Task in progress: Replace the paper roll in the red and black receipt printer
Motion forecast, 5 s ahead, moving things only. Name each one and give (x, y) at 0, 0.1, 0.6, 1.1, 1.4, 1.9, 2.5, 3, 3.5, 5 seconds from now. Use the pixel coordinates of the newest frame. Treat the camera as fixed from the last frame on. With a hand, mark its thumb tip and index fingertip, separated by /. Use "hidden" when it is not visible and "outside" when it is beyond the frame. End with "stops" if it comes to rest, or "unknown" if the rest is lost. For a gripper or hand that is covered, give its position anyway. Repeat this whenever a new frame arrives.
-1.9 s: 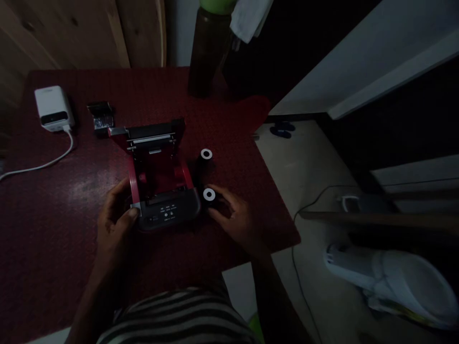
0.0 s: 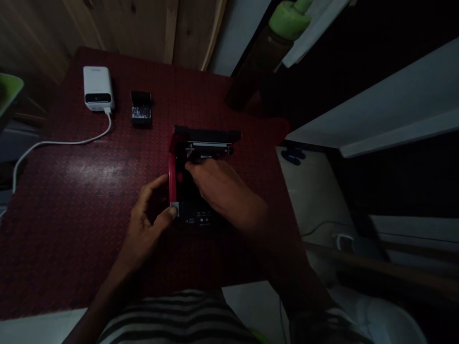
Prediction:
left hand: (177, 202)/(170, 176) (178, 202)/(171, 177) (176, 203)/(170, 177) (167, 122)/(181, 122) (188, 178)/(176, 155) (188, 191)/(174, 160) (181, 200)/(171, 172) stops
right hand: (198, 174)/(185, 179) (201, 177)/(184, 179) (198, 191)/(198, 205) (217, 199)/(204, 206) (218, 206)/(203, 210) (216, 207)/(203, 205) (227, 213)/(234, 189) (228, 209)/(236, 187) (230, 193)/(219, 185) (199, 181)/(189, 177)

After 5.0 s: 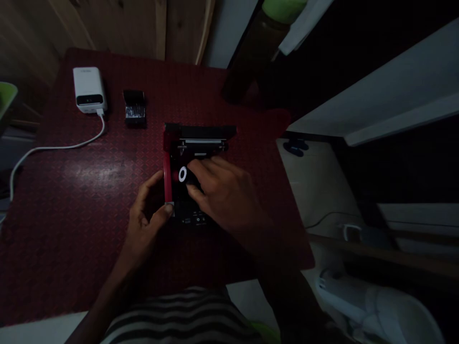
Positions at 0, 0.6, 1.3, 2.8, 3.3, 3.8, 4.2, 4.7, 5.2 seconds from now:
red and black receipt printer: (195, 180) (198, 182) (197, 182) (197, 180) (198, 182) (199, 187) (195, 189) stops
black paper roll with white core: (190, 175) (243, 156) (233, 160) stops
black paper roll with white core: hidden (235, 205) (235, 205) (191, 177) stops
left hand: (174, 199)/(167, 172) (171, 198)/(164, 172) (171, 199)/(165, 172) (173, 199)/(166, 173) (161, 164)/(148, 135) (175, 172)/(169, 155) (178, 190)/(167, 159) (174, 198)/(165, 169) (174, 199)/(164, 170)
right hand: (195, 179)/(186, 176) (233, 157)/(239, 150) (243, 201)/(241, 189) (202, 177)/(183, 182) (202, 187)/(195, 199) (215, 205)/(206, 213) (206, 209)/(202, 213) (226, 216)/(232, 196) (196, 221)/(209, 199)

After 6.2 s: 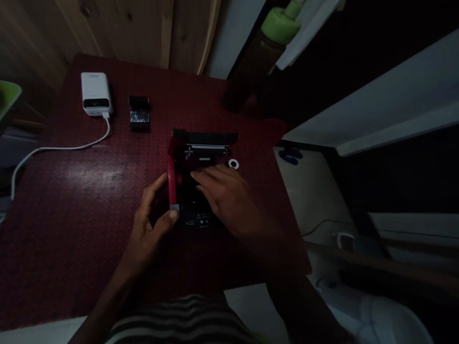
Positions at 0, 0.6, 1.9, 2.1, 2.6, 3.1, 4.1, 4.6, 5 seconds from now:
black paper roll with white core: (233, 165) (233, 165) (233, 167) (245, 169) (200, 181) (193, 180) (199, 186) stops
black paper roll with white core: (195, 181) (191, 181) (235, 204) stops
right hand: (201, 182)/(188, 183) (196, 186)/(185, 183) (230, 177)/(231, 163) (237, 175)/(237, 164) (210, 184)/(193, 184) (195, 176)/(185, 185) (211, 201)/(200, 202) (215, 206)/(200, 208) (212, 210)/(199, 206)

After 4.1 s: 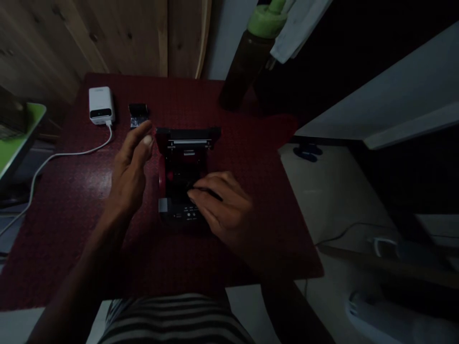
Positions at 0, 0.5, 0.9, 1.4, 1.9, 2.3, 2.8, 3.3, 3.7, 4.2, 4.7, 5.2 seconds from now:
black paper roll with white core: (184, 178) (184, 178) (184, 178) (184, 178) (184, 178) (184, 178) (184, 176) (182, 175) (256, 141) (225, 159) stops
black paper roll with white core: (227, 198) (227, 198) (227, 198) (227, 198) (227, 198) (227, 198) (227, 198) (227, 198) (227, 198) (227, 198) (233, 198) (183, 176)
right hand: (197, 194)/(186, 195) (200, 198)/(186, 201) (197, 202)/(186, 199) (231, 215)/(226, 200) (232, 215)/(228, 202) (233, 203)/(224, 192) (180, 173)/(172, 175) (186, 181)/(177, 175) (244, 146)/(258, 137) (222, 172)/(229, 154) (228, 204)/(227, 189) (193, 179)/(182, 179)

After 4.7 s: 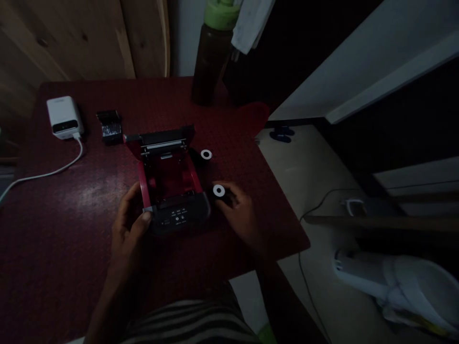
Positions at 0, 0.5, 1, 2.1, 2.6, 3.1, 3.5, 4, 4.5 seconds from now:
black paper roll with white core: (219, 193) (165, 182) (169, 180) (167, 185) hidden hidden hidden hidden (170, 185)
left hand: (149, 207)/(142, 182) (150, 207)/(143, 182) (149, 207)/(142, 182) (122, 144)/(130, 134) (140, 160)/(140, 149) (153, 192)/(144, 169) (149, 200)/(143, 177) (152, 205)/(145, 180) (152, 206)/(146, 179)
right hand: (216, 200)/(213, 186) (176, 182)/(165, 184) (173, 179)/(164, 185) (179, 188)/(164, 191) (187, 196)/(176, 207) (186, 201)/(179, 205) (197, 205)/(196, 187) (190, 227)/(204, 191) (189, 222)/(200, 190)

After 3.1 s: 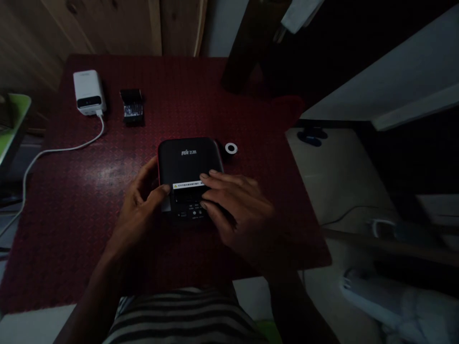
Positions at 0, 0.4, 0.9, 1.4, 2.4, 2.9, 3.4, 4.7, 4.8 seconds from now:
black paper roll with white core: (230, 151) (230, 151) (230, 151) (230, 151) (230, 151) (230, 151) (230, 151) (184, 169) (187, 171)
black paper roll with white core: hidden hidden hidden (190, 176) (183, 170) (269, 184) (228, 189) hidden hidden
left hand: (171, 181)/(163, 155) (167, 189)/(161, 163) (169, 194)/(164, 167) (169, 195)/(164, 166) (167, 196)/(160, 168) (165, 194)/(160, 167) (164, 193)/(161, 168) stops
right hand: (206, 196)/(198, 199) (218, 202)/(220, 183) (205, 222)/(224, 188) (205, 217)/(220, 186) (188, 174)/(176, 170) (255, 190)/(261, 176) (241, 202)/(235, 179) (194, 170)/(184, 175) (195, 168)/(186, 174)

